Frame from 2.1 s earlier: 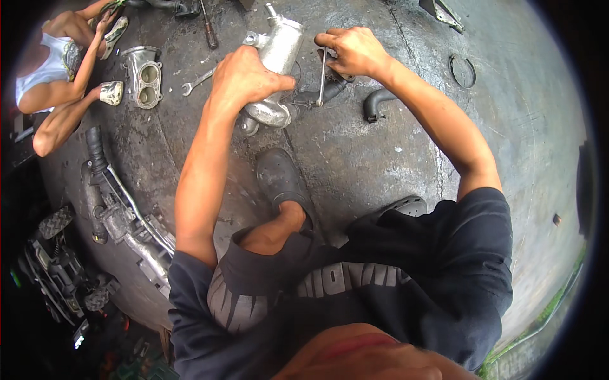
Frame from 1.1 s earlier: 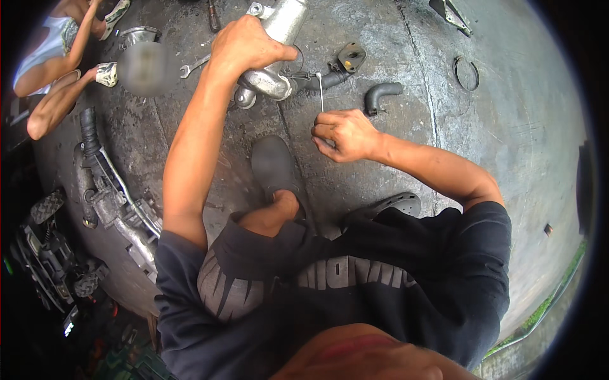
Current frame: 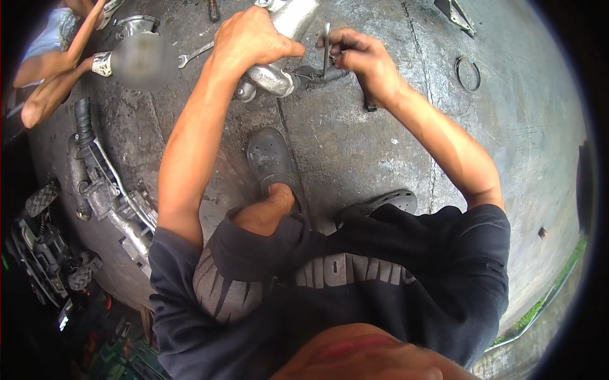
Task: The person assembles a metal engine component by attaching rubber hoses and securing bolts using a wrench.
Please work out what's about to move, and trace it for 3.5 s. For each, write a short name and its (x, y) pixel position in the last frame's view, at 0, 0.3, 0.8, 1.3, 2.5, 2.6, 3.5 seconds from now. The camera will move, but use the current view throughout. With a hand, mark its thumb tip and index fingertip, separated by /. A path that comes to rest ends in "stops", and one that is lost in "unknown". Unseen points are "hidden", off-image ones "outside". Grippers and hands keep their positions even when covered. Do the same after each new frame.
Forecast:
small silver wrench: (326, 49) (320, 98) (320, 82) (329, 67) (323, 49) (318, 55) (327, 71)
left hand: (294, 53)/(259, 35) (292, 50)/(258, 35) (284, 53)/(252, 39) (291, 63)/(261, 50) (289, 57)/(258, 41) stops
right hand: (340, 66)/(319, 46) (335, 119)/(314, 108) (324, 102)/(317, 96) (336, 42)/(337, 29) (320, 45)/(319, 18) (318, 65)/(313, 35) (331, 73)/(330, 50)

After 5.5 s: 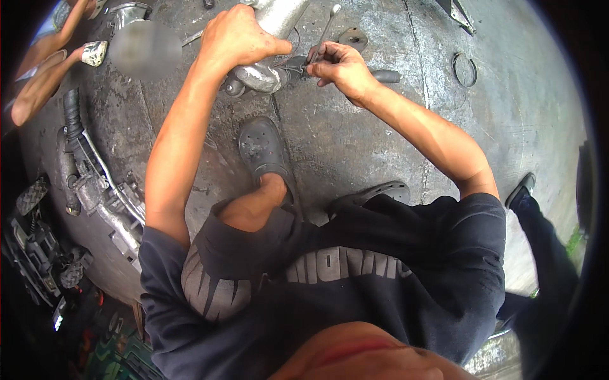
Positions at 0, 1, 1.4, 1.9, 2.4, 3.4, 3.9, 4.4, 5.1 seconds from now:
small silver wrench: (324, 34) (307, 45) (305, 46) (308, 39) (307, 67) (310, 87) (318, 61) (315, 68) (323, 75)
right hand: (307, 65)/(307, 62) (301, 53)/(297, 52) (303, 57)/(296, 52) (303, 56)/(301, 51) (319, 78)/(308, 64) (303, 98)/(307, 95) (327, 68)/(311, 62) (318, 54)/(310, 55) (326, 95)/(323, 92)

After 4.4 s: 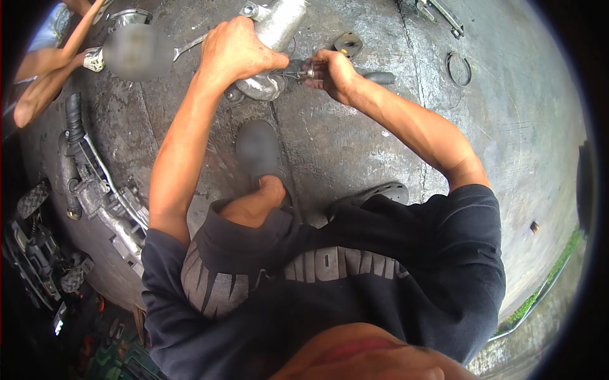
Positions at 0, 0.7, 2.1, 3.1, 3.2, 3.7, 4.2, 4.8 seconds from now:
silver metal engine housing: (274, 34) (270, 30) (279, 48) (270, 50) (272, 50) (275, 65) (243, 76) (227, 113)
small silver wrench: (311, 72) (319, 79) (326, 108) (323, 99) (326, 98) (315, 85) (325, 93) (328, 114)
long black rubber hose: (296, 68) (302, 68) (307, 78) (310, 79) (313, 80) (309, 85) (310, 89) (307, 100)
dark metal pipe with flange: (347, 46) (347, 48) (351, 51) (353, 52) (354, 51) (361, 49) (363, 51) (360, 68)
left hand: (277, 61)/(247, 43) (276, 56)/(242, 41) (286, 69)/(251, 56) (282, 72)/(248, 58) (287, 71)/(252, 60) (287, 90)/(262, 79) (270, 92)/(249, 81) (258, 132)/(240, 113)
right hand: (313, 59)/(305, 60) (322, 98)/(319, 95) (315, 93)/(317, 80) (321, 107)/(329, 103) (319, 104)/(329, 106) (309, 80)/(316, 94) (317, 102)/(334, 93) (320, 115)/(340, 113)

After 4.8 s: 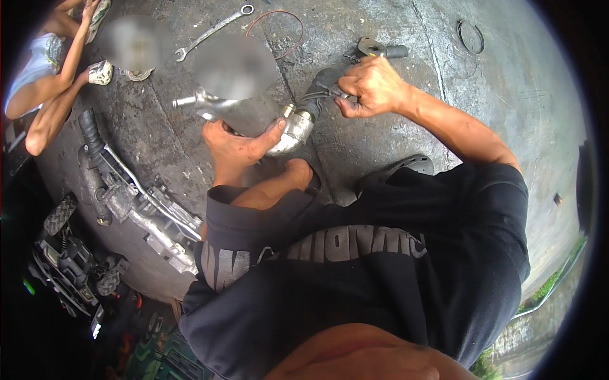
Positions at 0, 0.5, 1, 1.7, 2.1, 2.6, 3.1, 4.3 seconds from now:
silver metal engine housing: (245, 109) (214, 109) (140, 160) (154, 138) (137, 163) (149, 148) (186, 120) (203, 120)
small silver wrench: (344, 96) (314, 78) outside (293, 71) (291, 76) (288, 76) (278, 83) (279, 81)
long black rubber hose: (322, 85) (295, 85) outside (274, 61) (281, 69) (279, 67) (271, 65) (255, 79)
dark metal pipe with flange: (370, 48) (339, 46) (368, 36) (340, 47) (323, 56) (332, 55) (329, 56) (322, 52)
left hand: (279, 124)/(258, 107) (233, 113)/(222, 103) (133, 152)/(143, 139) (127, 166)/(142, 122) (115, 198)/(113, 150) (122, 183)/(129, 128) (146, 133)/(174, 97) (210, 123)/(194, 100)
right hand: (337, 99)/(356, 93) (308, 81)/(327, 84) outside/(394, 9) (288, 83)/(304, 80) (291, 87)/(310, 89) (280, 89)/(300, 95) (279, 102)/(289, 88) (269, 89)/(259, 81)

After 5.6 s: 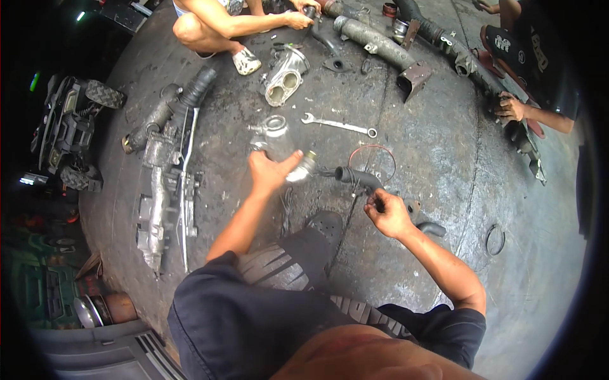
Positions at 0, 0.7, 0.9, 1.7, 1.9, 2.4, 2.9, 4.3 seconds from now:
silver metal engine housing: (281, 147) (274, 152) (253, 151) (260, 168) stops
small silver wrench: (371, 193) (362, 163) (363, 157) (397, 128) (397, 128) (401, 129) (400, 126) (402, 208)
long black rubber hose: (363, 179) (370, 165) (371, 163) (387, 144) (387, 145) (389, 146) (391, 139) (386, 221)
dark metal pipe with flange: (410, 207) (399, 199) (404, 195) (418, 174) (418, 173) (418, 184) (415, 182) (435, 210)
left hand: (299, 154)/(284, 149) (281, 161)/(264, 158) (257, 142)/(250, 149) (251, 160)/(244, 162) (251, 164)/(245, 165) (234, 174)/(228, 177) (242, 165)/(239, 166) (394, 201)/(395, 196)
right hand: (368, 209)/(373, 205) (383, 221)/(386, 217) (383, 219)/(386, 214) (398, 206)/(400, 202) (403, 195)/(406, 191) (411, 141)/(418, 135) (402, 139)/(404, 138) (401, 214)/(402, 212)

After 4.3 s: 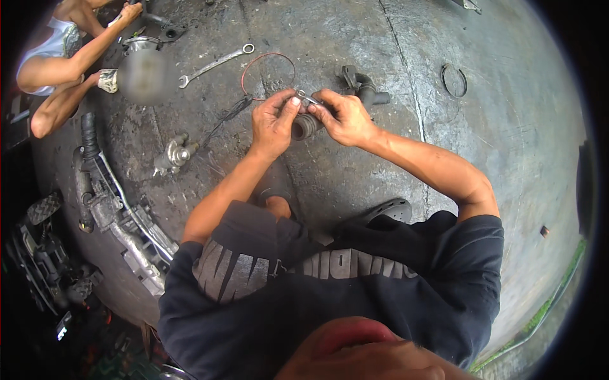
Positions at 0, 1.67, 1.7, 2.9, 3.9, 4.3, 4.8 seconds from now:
small silver wrench: (311, 101) (343, 108) (347, 106) (380, 111) stops
long black rubber hose: (305, 124) (298, 114) (298, 115) (297, 153) (204, 111) (280, 97) (316, 77)
dark metal pipe with flange: (356, 81) (337, 81) (339, 82) (354, 168) (415, 143) (405, 142) (396, 141)
left hand: (295, 100)/(296, 94) (316, 123)/(301, 95) (323, 126)/(306, 95) (301, 172)/(299, 154) (223, 131)/(220, 99) (307, 119)/(311, 109) (343, 132)/(351, 94)
right hand: (313, 108)/(315, 105) (347, 115)/(349, 107) (352, 113)/(353, 105) (344, 173)/(328, 153) (414, 147)/(415, 133) (403, 145)/(405, 138) (396, 146)/(397, 134)

